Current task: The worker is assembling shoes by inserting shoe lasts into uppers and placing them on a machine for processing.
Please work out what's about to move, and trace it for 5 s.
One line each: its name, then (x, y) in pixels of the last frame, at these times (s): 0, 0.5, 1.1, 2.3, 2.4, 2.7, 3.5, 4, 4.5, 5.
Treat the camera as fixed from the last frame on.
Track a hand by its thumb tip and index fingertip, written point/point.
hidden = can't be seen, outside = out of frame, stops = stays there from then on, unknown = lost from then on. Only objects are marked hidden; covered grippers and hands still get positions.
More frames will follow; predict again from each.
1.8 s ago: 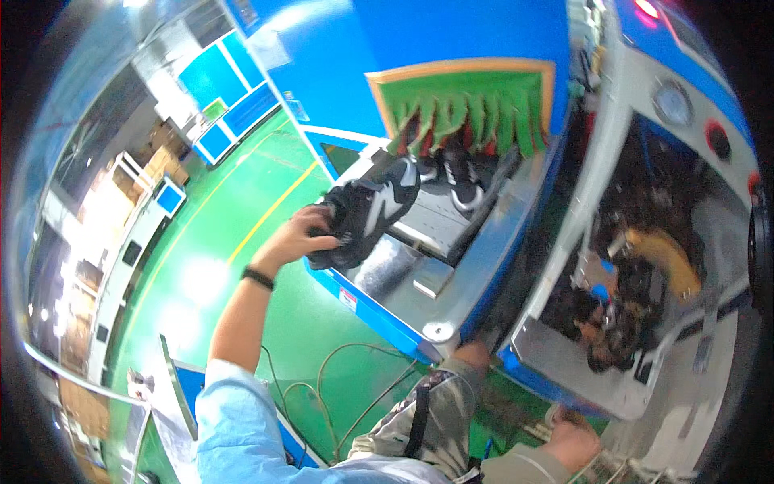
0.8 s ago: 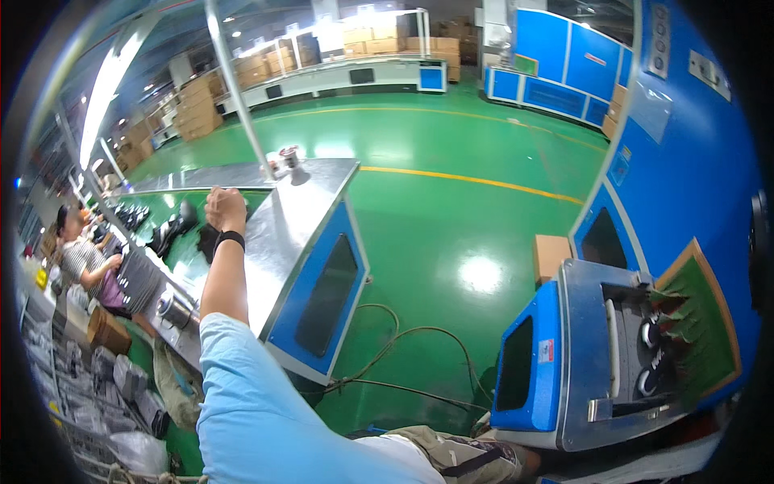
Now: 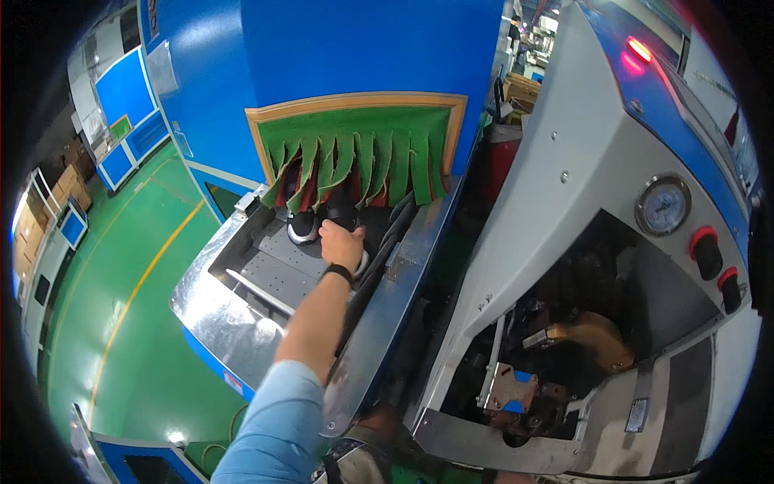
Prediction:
black and grey sneaker: (342, 220) (386, 438) outside (590, 448) (578, 472) outside hidden hidden outside (606, 466)
green shoe last: hidden hidden hidden (571, 431) (567, 452) outside hidden hidden (650, 468) (588, 440)
left hand: (362, 231)/(332, 226) (351, 471)/(371, 446) outside outside outside outside outside outside outside outside
right hand: outside outside/(454, 470) outside (585, 480)/(643, 421) outside/(642, 442) unknown

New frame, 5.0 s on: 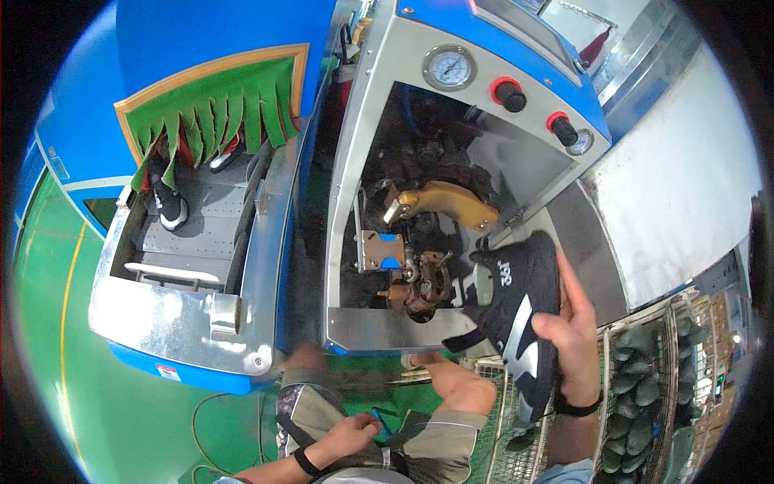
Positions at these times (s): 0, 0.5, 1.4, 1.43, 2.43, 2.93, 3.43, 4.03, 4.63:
black and grey sneaker: (520, 315) (489, 272) (489, 286) (494, 303) (391, 444) (388, 431) (147, 314) (183, 391) (183, 391)
green shoe last: (480, 284) (433, 244) hidden hidden (614, 422) (506, 481) (528, 466) stops
left hand: (377, 426)/(374, 425) (365, 418)/(366, 421) (401, 400)/(403, 401) (405, 397)/(409, 396) (336, 433)/(341, 418) (324, 400)/(329, 401) (174, 334)/(178, 329) (199, 385)/(205, 373) outside
right hand: (540, 318)/(553, 255) (477, 257)/(487, 199) (479, 288)/(521, 221) (480, 306)/(527, 239) (490, 431)/(518, 387) (490, 480)/(495, 483) (489, 449)/(482, 454) (598, 416)/(580, 407) (600, 458)/(589, 449)

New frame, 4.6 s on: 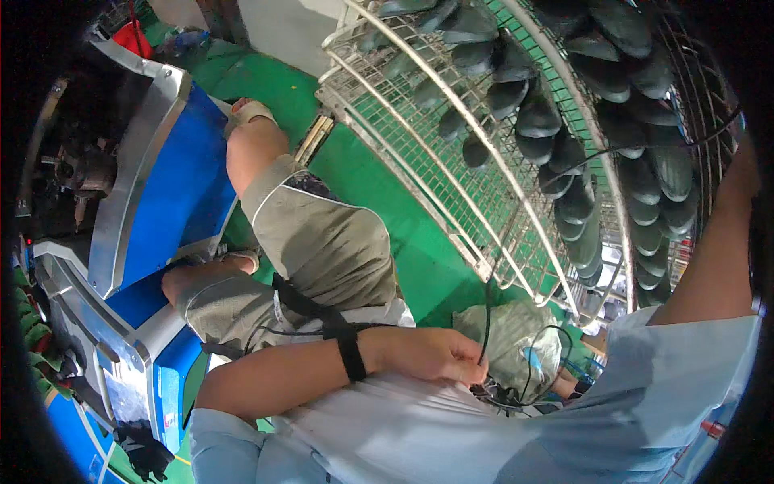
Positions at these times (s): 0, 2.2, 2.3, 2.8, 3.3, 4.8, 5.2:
black binder clip: hidden (444, 337) (434, 337) (439, 335) (448, 344) (496, 352) (496, 365)
left hand: (481, 386)/(471, 390) (436, 333)/(438, 336) (430, 327)/(434, 329) (426, 337)/(436, 328) (439, 353)/(442, 348) (499, 434)/(490, 430) (473, 380)/(465, 377)
right hand: (570, 67)/(514, 57) (470, 349)/(482, 342) (479, 355)/(490, 346) (517, 370)/(521, 358) (459, 356)/(454, 333) (515, 350)/(491, 339) (508, 359)/(495, 347)

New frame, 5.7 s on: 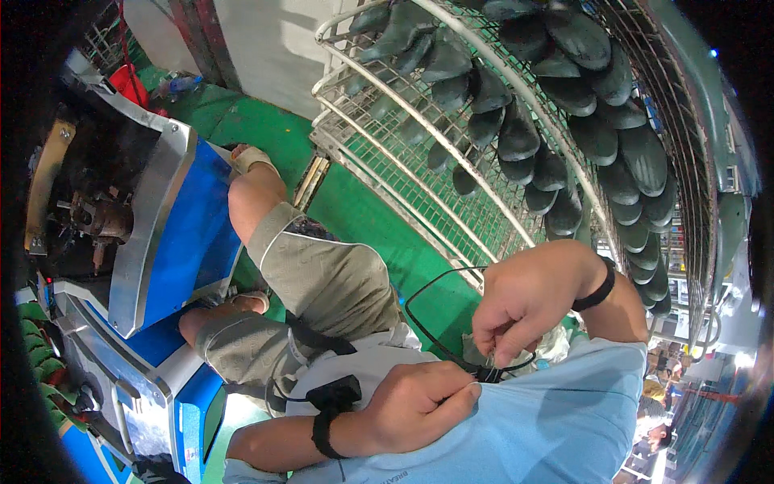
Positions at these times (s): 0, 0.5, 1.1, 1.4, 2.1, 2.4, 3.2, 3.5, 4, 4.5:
black binder clip: (489, 373) (495, 370) (494, 369) (489, 373) (485, 382) (467, 374) (470, 383) (473, 388) (472, 387) (478, 390)
left hand: (475, 393)/(468, 396) (478, 400)/(470, 398) (479, 394)/(471, 391) (476, 397)/(469, 395) (474, 402)/(461, 402) (467, 399)/(459, 399) (465, 400)/(458, 405) (460, 408)/(462, 402) stops
right hand: (501, 368)/(499, 357) (503, 364)/(512, 353) (503, 368)/(518, 350) (505, 379)/(517, 352) (502, 389)/(520, 351) (481, 393)/(505, 351) (463, 388)/(441, 367) (477, 391)/(456, 377) (485, 394)/(482, 376) (492, 394)/(479, 379)

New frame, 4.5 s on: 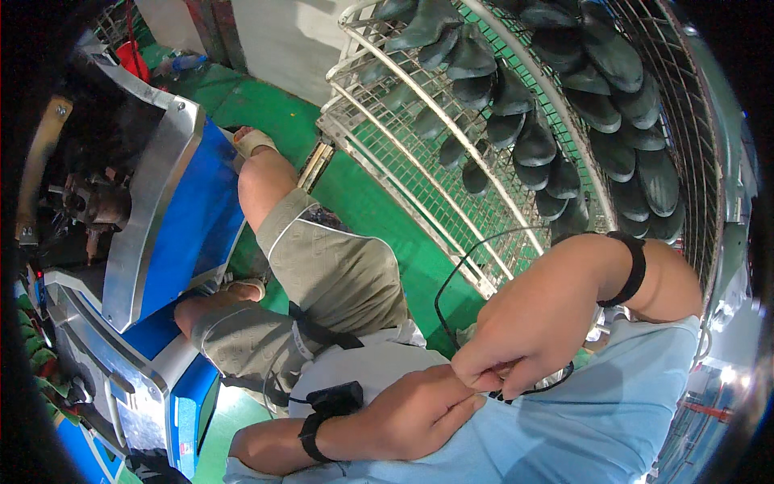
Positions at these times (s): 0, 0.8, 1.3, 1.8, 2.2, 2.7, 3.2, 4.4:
black and grey sneaker: (76, 391) (76, 391) (76, 391) (76, 391) (75, 381) (77, 403) (226, 334) (54, 160)
black binder clip: (499, 394) (486, 440) stops
left hand: (475, 410)/(486, 391) (425, 365)/(426, 359) (408, 322)/(401, 282) (245, 357)/(265, 345) (77, 370)/(89, 390) (73, 395)/(78, 389) (268, 370)/(239, 338) (136, 243)/(148, 256)
right hand: (513, 399)/(499, 384) (409, 217)/(422, 207) unknown

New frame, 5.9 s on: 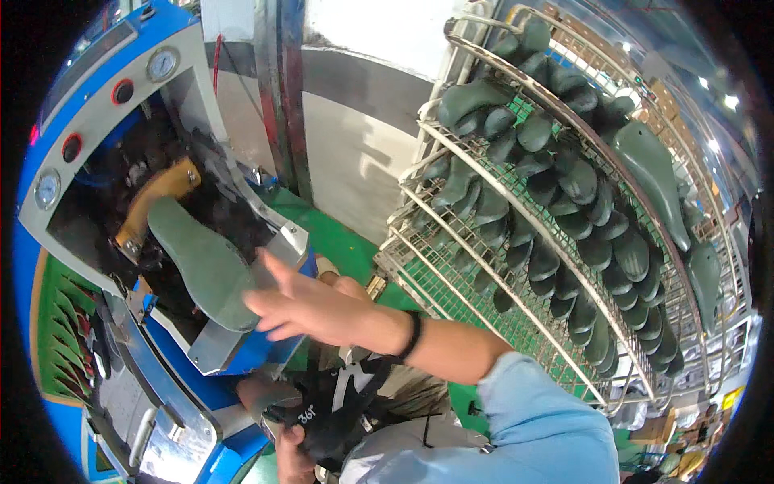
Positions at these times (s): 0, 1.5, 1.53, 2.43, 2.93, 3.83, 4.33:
black and grey sneaker: (339, 411) (195, 483) outside hidden hidden hidden hidden
black and grey sneaker: (101, 345) (101, 345) (101, 345) (101, 345) (101, 345) (139, 403) (288, 382)
left hand: (297, 430)/(300, 399) outside outside unknown
right hand: (251, 306)/(266, 264) (396, 318)/(400, 301) (394, 312)/(398, 297) (301, 385)/(294, 377) (331, 357)/(323, 353) (319, 344)/(304, 329) (303, 414)/(284, 323)

